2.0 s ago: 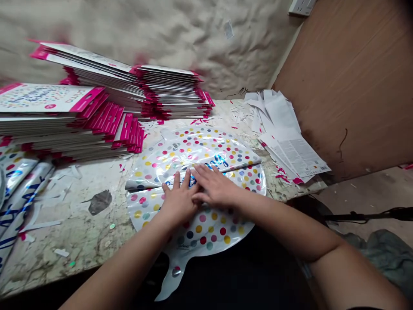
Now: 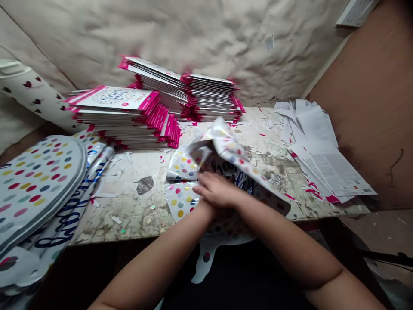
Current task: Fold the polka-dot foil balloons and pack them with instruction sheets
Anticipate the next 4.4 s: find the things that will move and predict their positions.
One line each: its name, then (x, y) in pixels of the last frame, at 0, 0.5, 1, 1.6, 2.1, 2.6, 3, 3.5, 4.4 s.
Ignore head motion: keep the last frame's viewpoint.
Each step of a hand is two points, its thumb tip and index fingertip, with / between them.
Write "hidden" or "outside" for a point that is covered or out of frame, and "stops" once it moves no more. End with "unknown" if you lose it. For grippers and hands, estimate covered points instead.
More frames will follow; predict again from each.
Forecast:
polka-dot foil birthday balloon: (223, 157) (212, 166) (212, 138) (209, 159) (253, 145) (246, 183) (243, 184) (244, 186) (241, 187)
polka-dot foil birthday balloon: (210, 211) (210, 211) (210, 211) (210, 211) (223, 181) (205, 194) stops
right hand: (199, 182)/(202, 163) (195, 201)/(189, 184) unknown

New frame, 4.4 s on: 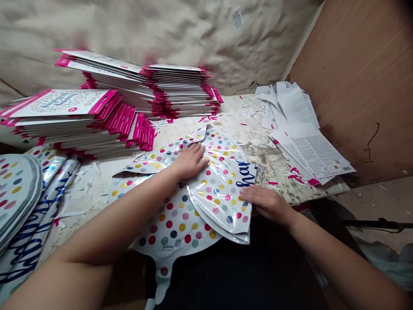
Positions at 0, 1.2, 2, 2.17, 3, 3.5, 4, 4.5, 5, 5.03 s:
polka-dot foil birthday balloon: (221, 185) (221, 179) (217, 183) (216, 181) (216, 185) (215, 182) (210, 176) stops
right hand: (253, 203)/(239, 199) (246, 194)/(234, 188) (248, 207)/(237, 205) (251, 227)/(237, 214) (241, 222)/(229, 217) (244, 213)/(228, 210) (239, 170)/(245, 184) (234, 173)/(236, 165) (235, 208)/(223, 199) (236, 209)/(225, 197)

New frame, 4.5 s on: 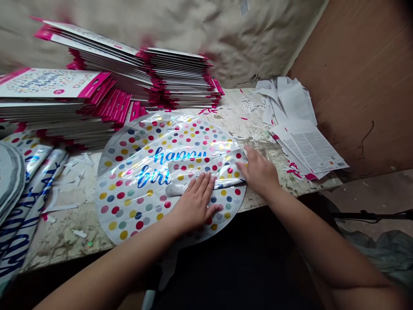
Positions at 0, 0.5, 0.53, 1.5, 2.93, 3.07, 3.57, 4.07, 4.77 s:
polka-dot foil birthday balloon: (210, 164) (210, 166) (210, 166) (213, 174) (239, 242) (227, 215) (262, 150) (245, 158) (242, 173)
white and pink printed packaging envelope: (318, 152) (318, 152) (318, 152) (318, 152) (242, 164) (241, 164) (242, 171) (206, 201) (209, 208)
left hand: (223, 207)/(217, 180) (212, 190)/(213, 172) (211, 191)/(215, 172) (210, 170)/(202, 178) (206, 242)/(222, 236) (208, 215)/(215, 210) (258, 200)/(254, 186) (209, 191)/(209, 195) (227, 191)/(224, 186)
right hand: (235, 166)/(237, 158) (238, 200)/(228, 191) (239, 201)/(230, 188) (225, 169)/(225, 157) (223, 178)/(211, 177) (228, 194)/(209, 177) (266, 150)/(267, 147) (251, 158)/(252, 157) (241, 170)/(241, 169)

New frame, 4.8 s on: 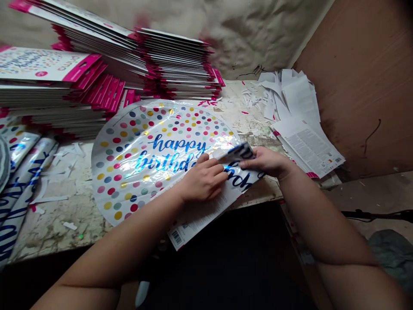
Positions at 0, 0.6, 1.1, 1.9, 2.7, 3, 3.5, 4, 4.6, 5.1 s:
polka-dot foil birthday balloon: (240, 170) (231, 176) (245, 135) hidden hidden hidden hidden hidden hidden hidden
white and pink printed packaging envelope: (203, 205) (206, 203) (252, 136) (230, 202) (236, 210) (236, 210) (212, 176) (197, 156) (209, 174) (209, 170)
left hand: (224, 187)/(220, 183) (222, 183)/(223, 180) (200, 163)/(201, 125) (208, 182)/(206, 196) (218, 193)/(216, 212) (216, 193)/(216, 206) (191, 181)/(197, 187) (188, 195)/(196, 193) (208, 224)/(214, 206) (203, 202)/(213, 196)
right hand: (239, 166)/(239, 165) (229, 172)/(230, 173) (254, 156)/(252, 145) (230, 155)/(227, 158) (221, 185)/(217, 189) (221, 185)/(216, 187) (258, 183)/(261, 188) (195, 186)/(200, 167) (226, 219)/(217, 200) (225, 197)/(214, 190)

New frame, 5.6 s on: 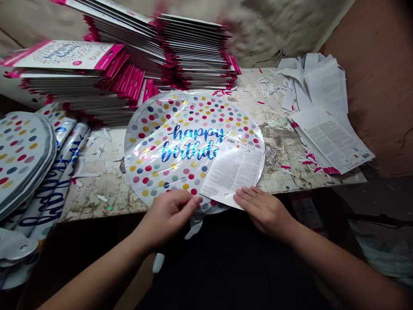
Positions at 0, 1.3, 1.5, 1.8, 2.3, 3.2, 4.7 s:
polka-dot foil birthday balloon: (194, 148) (194, 148) (194, 148) (194, 148) (197, 155) (235, 155) (222, 148)
white and pink printed packaging envelope: (232, 174) (250, 163) (219, 142) (15, 44) (46, 51) stops
left hand: (203, 200)/(204, 204) (204, 171)/(217, 146) (157, 160)/(152, 125) outside (191, 172)/(193, 154) (176, 208)/(194, 184) (156, 163)/(155, 172)
right hand: (249, 205)/(233, 195) (258, 164)/(250, 146) (237, 143)/(234, 122) (245, 151)/(242, 140) (241, 201)/(227, 194) (278, 176)/(266, 179) (287, 148)/(289, 154)

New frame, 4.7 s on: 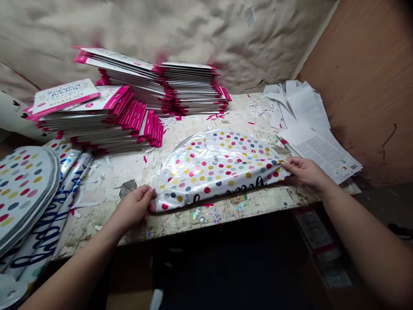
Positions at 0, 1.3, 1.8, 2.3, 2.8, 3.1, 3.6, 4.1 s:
polka-dot foil birthday balloon: (218, 171) (227, 160) (223, 157) (192, 160) (183, 159) (180, 159) (171, 159) (203, 168)
left hand: (156, 188)/(155, 197) (192, 201)/(190, 172) (237, 202)/(224, 177) (229, 204)/(228, 185) (163, 194)/(162, 180) (159, 195)/(159, 188) (149, 184)/(150, 187) (192, 208)/(200, 197)
right hand: (280, 166)/(283, 170) (289, 171)/(287, 162) (275, 166)/(279, 162) (193, 179)/(183, 171) (179, 173)/(175, 162) (170, 183)/(168, 172) (222, 171)/(213, 154) (212, 192)/(204, 192)

